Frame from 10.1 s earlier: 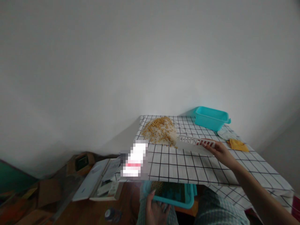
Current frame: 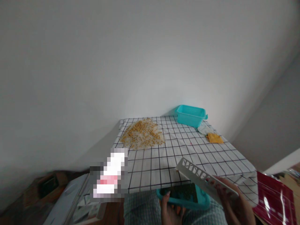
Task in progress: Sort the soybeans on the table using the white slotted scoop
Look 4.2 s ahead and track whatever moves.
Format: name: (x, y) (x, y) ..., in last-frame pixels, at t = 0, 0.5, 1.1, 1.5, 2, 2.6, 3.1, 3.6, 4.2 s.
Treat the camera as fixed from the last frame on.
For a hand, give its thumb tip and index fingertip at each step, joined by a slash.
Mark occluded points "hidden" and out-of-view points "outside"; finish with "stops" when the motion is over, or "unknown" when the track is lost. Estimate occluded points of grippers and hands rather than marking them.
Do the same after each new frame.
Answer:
white slotted scoop: (202, 179) (197, 176) (178, 140) (179, 135) (208, 139) (178, 135) (177, 137) (180, 137) (181, 138)
teal plastic bin with beans: (183, 196) (181, 197) (173, 197) (168, 198) stops
right hand: (218, 190)/(215, 180) (211, 183)/(206, 176) (190, 141)/(187, 137) (189, 135)/(186, 131) (218, 143)/(218, 137) (187, 133)/(184, 131) (187, 135)/(184, 132) (189, 135)/(187, 131) (190, 136)/(187, 133)

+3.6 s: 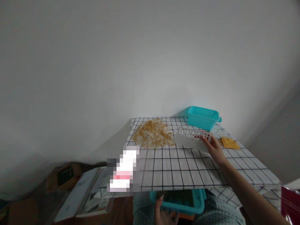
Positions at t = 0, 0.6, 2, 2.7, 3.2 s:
white slotted scoop: (193, 139) (193, 140) (190, 138) (187, 140) (185, 141)
teal plastic bin with beans: (178, 200) (178, 200) (178, 200) (174, 200) (172, 199)
right hand: (203, 137)/(200, 133) (204, 138)/(201, 135) (201, 136)/(198, 134) (199, 136)/(196, 135) (196, 137)/(193, 136)

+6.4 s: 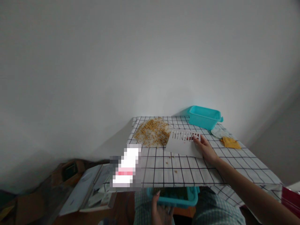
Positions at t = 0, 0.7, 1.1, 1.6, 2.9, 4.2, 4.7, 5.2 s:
white slotted scoop: (184, 142) (186, 169) (187, 159) (182, 165) (181, 148) (183, 130) (180, 132) (179, 134)
right hand: (195, 137)/(191, 136) (198, 159)/(192, 156) (200, 153)/(195, 152) (195, 164)/(187, 160) (190, 146)/(184, 146) (191, 131)/(188, 129) (188, 132)/(184, 130) (187, 134)/(183, 133)

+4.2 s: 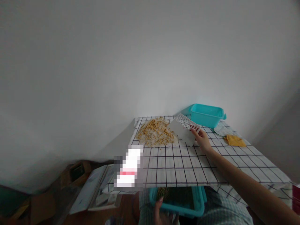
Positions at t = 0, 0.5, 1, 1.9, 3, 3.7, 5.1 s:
white slotted scoop: (184, 129) (182, 132) (180, 134) (180, 134) (178, 139) (197, 138) (196, 151)
teal plastic bin with beans: (178, 200) hidden hidden (174, 199) (172, 198) (184, 201) (176, 199)
right hand: (192, 130)/(189, 128) (189, 131)/(186, 129) (189, 133)/(185, 132) (188, 134)/(184, 132) (189, 138)/(184, 136) (207, 137)/(203, 135) (207, 151)/(204, 148)

